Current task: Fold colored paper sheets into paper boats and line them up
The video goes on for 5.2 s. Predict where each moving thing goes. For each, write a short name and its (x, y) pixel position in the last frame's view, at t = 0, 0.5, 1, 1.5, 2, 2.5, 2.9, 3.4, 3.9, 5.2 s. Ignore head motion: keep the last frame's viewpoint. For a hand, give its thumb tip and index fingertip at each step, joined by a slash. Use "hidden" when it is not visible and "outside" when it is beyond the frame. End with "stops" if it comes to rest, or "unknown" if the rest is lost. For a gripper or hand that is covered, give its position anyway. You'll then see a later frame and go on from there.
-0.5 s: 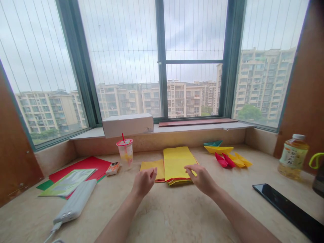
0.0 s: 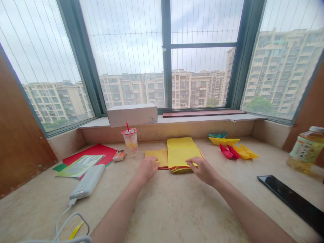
golden yellow square paper sheet: (157, 157) (157, 157) (157, 155) (156, 153) (159, 148) (179, 159) (182, 159) (181, 165) (178, 170) (183, 169)
left hand: (158, 162)/(158, 161) (160, 167)/(158, 165) (159, 164)/(158, 167) (156, 161)/(156, 163) (153, 153)/(154, 154) (172, 167)/(174, 166) (174, 165)/(174, 155) (171, 159)/(173, 163) (164, 152)/(172, 158) (173, 162)/(179, 168)
right hand: (189, 163)/(185, 163) (188, 163)/(185, 164) (188, 164)/(184, 164) (188, 164)/(184, 165) (188, 165)/(184, 165) (189, 157)/(178, 158) (188, 157)/(183, 155) (189, 156)/(184, 155) (195, 167)/(187, 163) (191, 157)/(188, 157)

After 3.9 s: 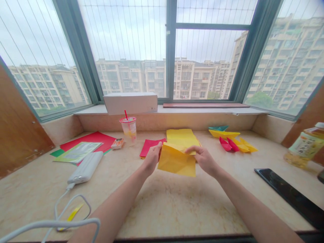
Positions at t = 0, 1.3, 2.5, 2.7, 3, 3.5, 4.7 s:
left hand: (164, 143)/(171, 149) (172, 152)/(177, 159) (180, 156)/(181, 158) (177, 153)/(178, 157) (175, 153)/(178, 154) (178, 152)/(179, 156) (183, 160)/(182, 161)
right hand: (194, 158)/(186, 154) (190, 148)/(188, 148) (182, 154)/(182, 148) (180, 160)/(174, 155) (179, 164)/(171, 162) (182, 155)/(180, 146) (181, 162)/(175, 158)

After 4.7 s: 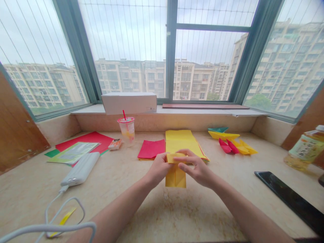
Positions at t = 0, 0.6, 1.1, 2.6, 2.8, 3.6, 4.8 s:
golden yellow square paper sheet: (176, 169) (179, 167) (182, 168) (174, 161) (175, 161) (178, 160) (177, 168)
left hand: (182, 163)/(181, 163) (181, 159)/(183, 157) (182, 163)/(180, 171) (176, 154)/(177, 158) (173, 151)/(178, 159) (177, 156)/(177, 162) (174, 155)/(172, 167)
right hand: (179, 164)/(174, 160) (184, 155)/(181, 150) (182, 158)/(184, 163) (179, 169)/(171, 156) (180, 166)/(171, 155) (182, 154)/(178, 151) (178, 158)/(180, 167)

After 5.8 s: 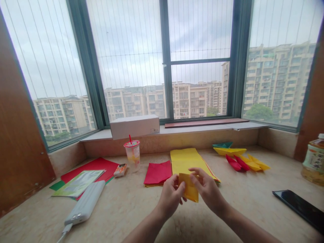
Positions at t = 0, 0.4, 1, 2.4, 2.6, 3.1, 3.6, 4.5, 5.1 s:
golden yellow square paper sheet: (189, 187) (184, 190) (185, 176) (184, 172) (183, 173) (182, 172) (183, 173) (182, 170) (186, 174)
left hand: (187, 180)/(186, 181) (181, 173)/(182, 181) (187, 178)/(186, 178) (181, 173)/(185, 174) (184, 176)/(185, 175) (184, 175)/(184, 175) (185, 177)/(186, 177) (184, 175)/(184, 175) (191, 182)/(190, 182)
right hand: (191, 176)/(189, 174) (188, 193)/(181, 180) (198, 172)/(191, 166) (191, 185)/(182, 180) (191, 187)/(181, 184) (191, 182)/(190, 169) (192, 183)/(192, 164) (192, 178)/(190, 174) (191, 179)/(192, 172)

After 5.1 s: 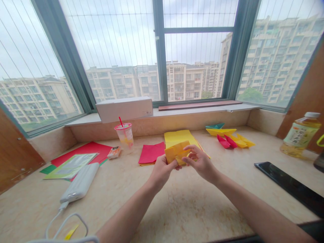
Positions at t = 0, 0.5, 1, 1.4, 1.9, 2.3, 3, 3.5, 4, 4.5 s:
golden yellow square paper sheet: (178, 153) (177, 152) (176, 153) (179, 161) (181, 163) (185, 169) (185, 172) (179, 159) (176, 156) (177, 154)
left hand: (182, 160)/(182, 160) (176, 154)/(177, 155) (173, 151)/(173, 153) (177, 156)/(178, 159) (178, 157)/(180, 157) (184, 165)/(184, 164) (184, 166)/(183, 170) (178, 157)/(180, 160) (174, 151)/(176, 153) (173, 151)/(171, 150)
right hand: (183, 157)/(184, 151) (184, 155)/(187, 161) (187, 154)/(187, 153) (184, 158)/(182, 154) (185, 162)/(178, 160) (182, 160)/(184, 155) (182, 158)/(182, 159) (181, 163)/(174, 155) (184, 160)/(179, 151) (189, 155)/(185, 150)

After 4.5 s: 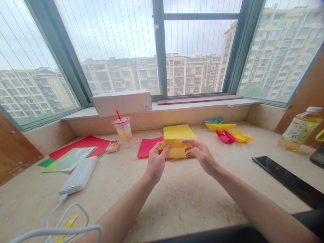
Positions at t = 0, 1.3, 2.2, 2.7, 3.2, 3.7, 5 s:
golden yellow square paper sheet: (176, 148) (175, 152) (179, 154) (176, 155) (183, 160) (178, 156) (177, 151)
left hand: (172, 145)/(170, 144) (177, 152)/(178, 151) (177, 154)/(179, 152) (176, 150)/(177, 151) (182, 157)/(185, 158) (178, 153)/(179, 155) (175, 151)/(175, 151)
right hand: (188, 149)/(184, 145) (177, 158)/(180, 140) (190, 151)/(181, 146) (185, 150)/(181, 149) (184, 149)/(185, 149) (182, 150)/(182, 143) (181, 156)/(177, 150)

